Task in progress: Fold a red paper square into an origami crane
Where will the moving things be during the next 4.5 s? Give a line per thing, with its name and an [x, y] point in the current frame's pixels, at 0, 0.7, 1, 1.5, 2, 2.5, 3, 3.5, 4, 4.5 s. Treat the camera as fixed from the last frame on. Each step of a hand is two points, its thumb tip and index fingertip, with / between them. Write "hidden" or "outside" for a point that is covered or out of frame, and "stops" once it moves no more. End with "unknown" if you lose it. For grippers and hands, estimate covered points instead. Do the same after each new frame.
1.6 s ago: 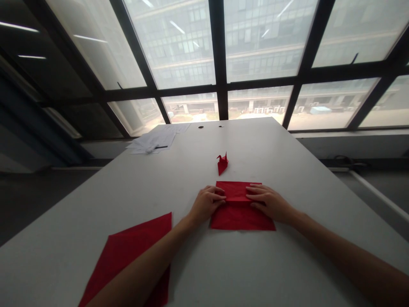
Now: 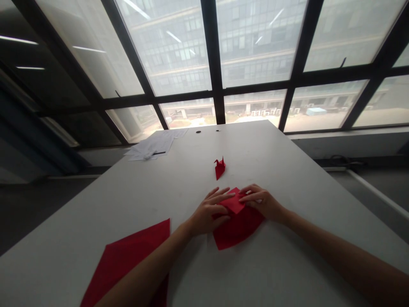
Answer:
red origami paper square: [237, 217] [233, 195] [232, 195] [229, 205] [230, 204] [233, 209] [232, 211] [231, 217] [235, 204] [235, 201]
left hand: [228, 217]/[231, 217] [219, 197]/[222, 196] [220, 196]/[221, 194] [222, 200]/[222, 198] [220, 195]/[217, 185] [232, 207]/[232, 198] [228, 199]/[231, 202] [224, 195]/[224, 206] [231, 202]/[234, 203] [229, 199]/[228, 195]
right hand: [245, 202]/[240, 202] [241, 198]/[237, 200] [244, 192]/[237, 195] [233, 214]/[230, 201] [240, 204]/[239, 183] [235, 210]/[236, 185] [238, 203]/[236, 193] [237, 203]/[240, 209] [242, 196]/[241, 190] [243, 196]/[242, 187]

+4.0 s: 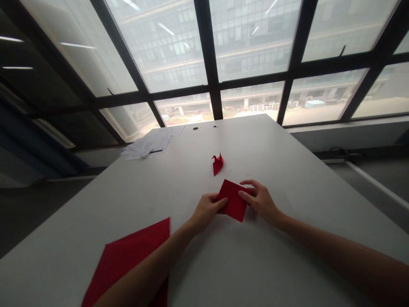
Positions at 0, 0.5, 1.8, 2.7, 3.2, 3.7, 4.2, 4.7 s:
left hand: [229, 198]/[232, 199] [227, 195]/[226, 191] [223, 195]/[223, 193] [222, 192]/[221, 191] [225, 195]/[221, 190] [222, 194]/[220, 193] [217, 189]/[219, 187] [222, 193]/[222, 184]
right hand: [240, 191]/[239, 186] [241, 192]/[240, 183] [239, 192]/[238, 192] [238, 193]/[237, 192] [239, 194]/[239, 186] [236, 208]/[231, 202] [237, 199]/[239, 177] [238, 200]/[234, 193]

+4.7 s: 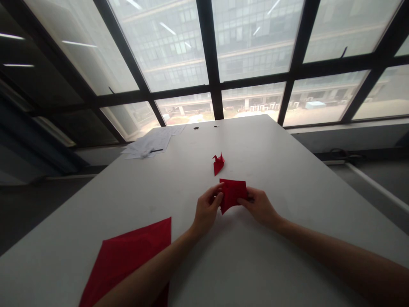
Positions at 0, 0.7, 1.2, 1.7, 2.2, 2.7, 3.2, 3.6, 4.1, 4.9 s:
red origami paper square: [233, 194] [235, 191] [227, 193] [231, 201] [234, 210] [234, 221] [231, 217] [235, 209] [229, 200] [232, 202]
left hand: [223, 192]/[223, 184] [228, 199]/[231, 193] [220, 191]/[223, 190] [228, 197]/[226, 192] [231, 201]/[231, 198] [234, 204]/[233, 207] [231, 201]/[225, 195] [233, 201]/[233, 199] [224, 191]/[226, 191] [219, 187]/[226, 196]
right hand: [238, 200]/[234, 193] [238, 197]/[235, 192] [239, 194]/[236, 189] [240, 194]/[237, 190] [240, 197]/[239, 193] [235, 203]/[234, 194] [237, 198]/[236, 209] [239, 199]/[238, 185] [237, 203]/[236, 184] [240, 195]/[235, 189]

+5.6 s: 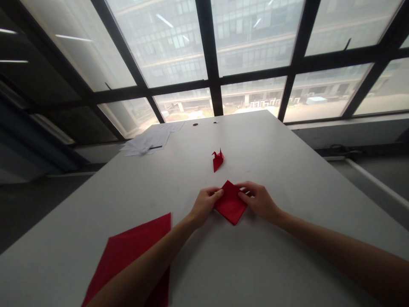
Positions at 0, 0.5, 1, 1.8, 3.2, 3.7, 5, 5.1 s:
left hand: [225, 190]/[228, 193] [226, 192]/[224, 189] [227, 196]/[222, 195] [228, 195]/[229, 194] [225, 192]/[225, 187] [229, 196]/[230, 190] [225, 189]/[225, 183] [222, 187]/[225, 192]
right hand: [239, 193]/[234, 187] [240, 194]/[236, 188] [240, 194]/[236, 191] [240, 198]/[234, 194] [243, 190]/[239, 175] [243, 189]/[237, 178] [239, 194]/[236, 178] [238, 196]/[234, 179]

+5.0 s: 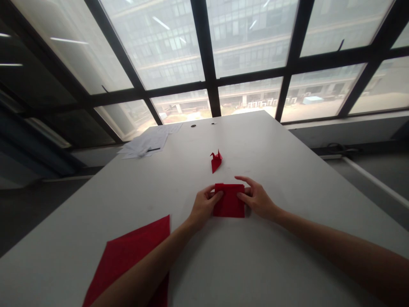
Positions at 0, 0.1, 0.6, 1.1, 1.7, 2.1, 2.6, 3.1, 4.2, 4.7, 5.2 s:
red origami paper square: [229, 200] [229, 203] [236, 200] [234, 200] [233, 200] [234, 201] [237, 200] [235, 199] [237, 210] [237, 206] [237, 205]
left hand: [223, 190]/[224, 184] [221, 188]/[224, 193] [230, 203]/[237, 192] [234, 212]/[235, 192] [228, 203]/[232, 192] [231, 207]/[238, 192] [234, 211]/[238, 193] [235, 212]/[238, 193] [239, 220]/[243, 199] [244, 241]/[246, 205] [242, 256]/[251, 218]
right hand: [237, 194]/[234, 178] [236, 197]/[233, 180] [244, 191]/[240, 180] [235, 218]/[233, 193] [239, 220]/[231, 200] [248, 208]/[232, 200] [236, 252]/[232, 211] [235, 229]/[237, 198] [254, 234]/[237, 211] [255, 227]/[239, 206] [255, 226]/[239, 206]

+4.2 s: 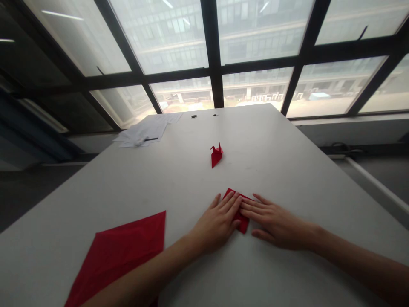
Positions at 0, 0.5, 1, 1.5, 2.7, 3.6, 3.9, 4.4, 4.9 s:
red origami paper square: [236, 209] [236, 205] [237, 204] [239, 206] [243, 210] [242, 222] [244, 226] [240, 218] [241, 213]
left hand: [238, 220]/[244, 198] [242, 243]/[247, 205] [239, 259]/[251, 220] [243, 229]/[245, 206] [238, 218]/[246, 208] [234, 209]/[237, 194] [237, 215]/[240, 205] [233, 207]/[235, 200] [231, 205]/[234, 202]
right hand: [253, 236]/[237, 211] [254, 228]/[238, 206] [254, 228]/[239, 206] [261, 194]/[256, 193] [257, 197]/[253, 193] [255, 201]/[250, 203] [255, 202]/[250, 204] [250, 213]/[243, 203] [252, 207]/[247, 208]

